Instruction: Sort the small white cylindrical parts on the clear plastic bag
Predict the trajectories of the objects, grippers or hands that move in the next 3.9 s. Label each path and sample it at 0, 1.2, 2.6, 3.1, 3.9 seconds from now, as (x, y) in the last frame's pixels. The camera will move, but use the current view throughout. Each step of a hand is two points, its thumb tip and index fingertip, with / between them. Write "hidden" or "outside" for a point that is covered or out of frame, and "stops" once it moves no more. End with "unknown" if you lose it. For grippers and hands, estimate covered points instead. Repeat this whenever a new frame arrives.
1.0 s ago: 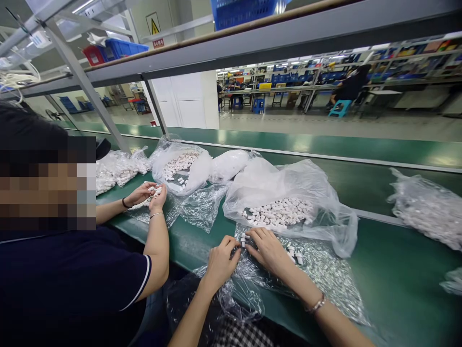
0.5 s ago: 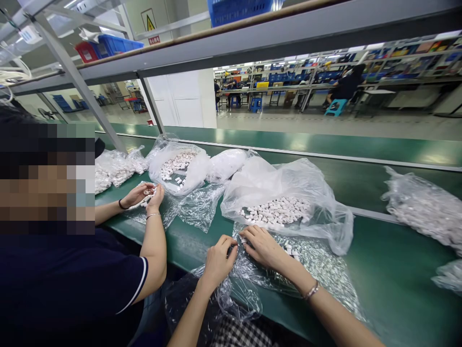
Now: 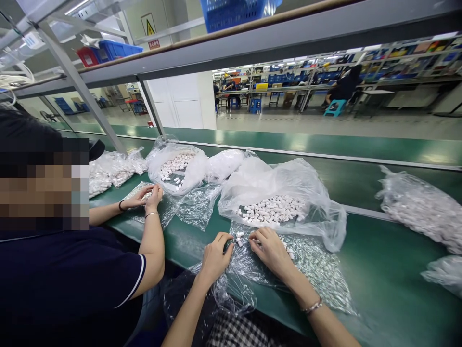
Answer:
small pile of white cylindrical parts: (244, 240) (258, 244) (250, 241) (254, 244) (249, 242)
left hand: (231, 244)/(235, 240) (195, 234)/(198, 229) (240, 245)/(240, 234) stops
right hand: (252, 239)/(251, 240) (272, 231)/(266, 231) (249, 244)/(244, 236) (260, 240)/(261, 236) (252, 239)/(252, 235)

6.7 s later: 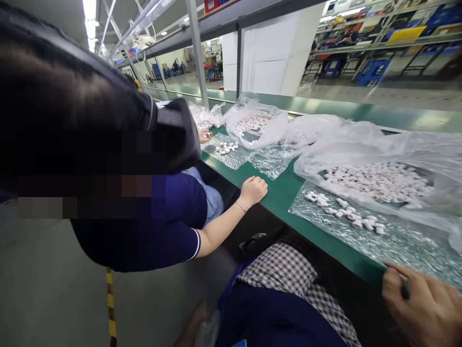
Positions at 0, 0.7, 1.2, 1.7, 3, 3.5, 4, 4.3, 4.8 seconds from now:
small pile of white cylindrical parts: (345, 211) (345, 211) (345, 211) (345, 211) (345, 211) (345, 211) (334, 207) (327, 206) (327, 205)
crumpled empty clear plastic bag: (209, 332) hidden hidden (238, 272) (252, 246) (298, 246) (300, 223) stops
left hand: (256, 177)/(254, 185) (265, 247)/(267, 240) unknown
right hand: (385, 273)/(380, 262) (390, 271)/(391, 276) (391, 272)/(388, 278) (392, 272)/(388, 275) outside (394, 213)/(382, 216) (368, 207)/(358, 208) (351, 202)/(345, 202) (353, 203)/(347, 204)

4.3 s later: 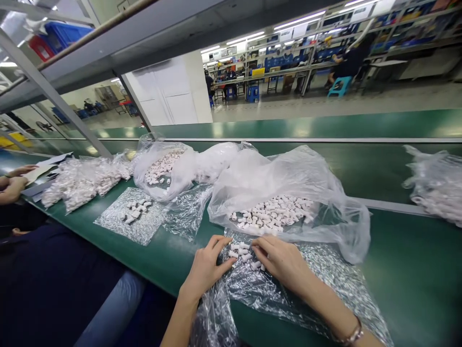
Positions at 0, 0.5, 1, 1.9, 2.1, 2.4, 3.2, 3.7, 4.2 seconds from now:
small pile of white cylindrical parts: (244, 254) (244, 252) (245, 254) (243, 253) (242, 253) (242, 254) (247, 251) (241, 249) (255, 255)
right hand: (257, 247)/(253, 247) (259, 248)/(255, 250) (261, 248)/(257, 248) (254, 251)/(253, 252) (250, 250)/(251, 249) (249, 248)/(251, 246) (254, 243)/(255, 242) (248, 246)/(250, 241) (267, 245)/(266, 244)

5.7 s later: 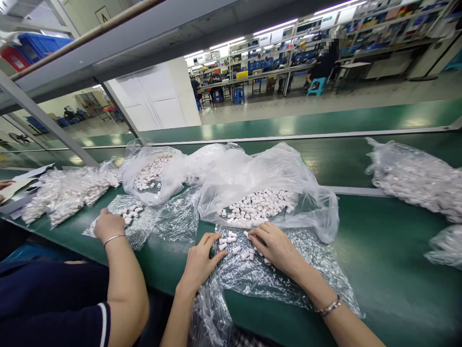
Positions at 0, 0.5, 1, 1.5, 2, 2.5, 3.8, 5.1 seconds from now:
small pile of white cylindrical parts: (238, 245) (236, 243) (229, 240) (230, 241) (234, 245) (234, 245) (240, 244) (240, 245)
left hand: (224, 250)/(223, 235) (224, 250)/(223, 235) (223, 249)/(222, 236) (224, 249)/(222, 234) (211, 238)/(211, 232) (210, 238)/(211, 231) (215, 242)/(217, 234) (217, 240)/(220, 233)
right hand: (253, 236)/(250, 238) (252, 235)/(250, 238) (237, 240)/(237, 234) (242, 236)/(241, 237) (232, 265)/(227, 266) (275, 130)/(278, 136) (261, 243)/(258, 246) (262, 243)/(259, 242)

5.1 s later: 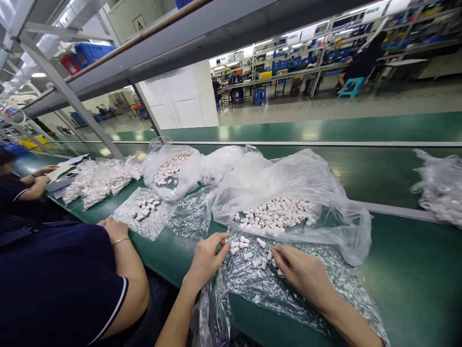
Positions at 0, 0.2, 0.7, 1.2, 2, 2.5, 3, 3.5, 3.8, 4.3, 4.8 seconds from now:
left hand: (228, 244)/(232, 237) (231, 244)/(232, 237) (226, 245)/(230, 238) (229, 247)/(232, 239) (226, 249)/(231, 240) (228, 248)/(230, 241) (226, 246)/(229, 240) (222, 242)/(225, 240) (222, 243)/(225, 241) (223, 244)/(225, 243) (233, 254)/(231, 245)
right hand: (276, 254)/(273, 253) (276, 254)/(272, 253) (274, 254)/(271, 253) (276, 255)/(273, 253) (277, 252)/(275, 253) (274, 254)/(273, 254) (273, 257)/(270, 258) (275, 258)/(273, 259) (273, 260)/(271, 262) (273, 260)/(270, 261) (263, 245)/(261, 248)

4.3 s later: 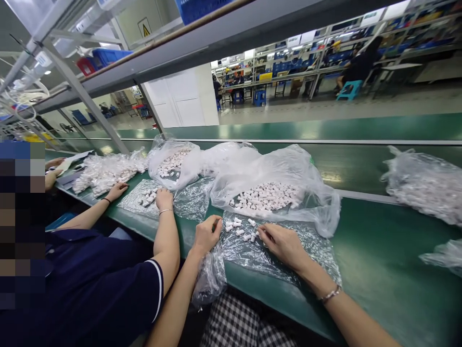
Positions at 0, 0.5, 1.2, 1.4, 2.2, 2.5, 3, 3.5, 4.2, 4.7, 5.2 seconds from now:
left hand: (220, 221)/(222, 222) (228, 229)/(227, 223) (228, 230)/(228, 225) (229, 230)/(227, 225) (229, 231)/(228, 221) (229, 229)/(228, 221) stops
right hand: (261, 231)/(259, 233) (253, 220)/(252, 224) (248, 218)/(247, 222) (246, 220)/(246, 222) (241, 225)/(243, 220) (241, 224)/(243, 220) (244, 228)/(244, 221) (244, 236)/(241, 229) (243, 223)/(240, 221) (240, 224)/(241, 220) (255, 221)/(253, 222)

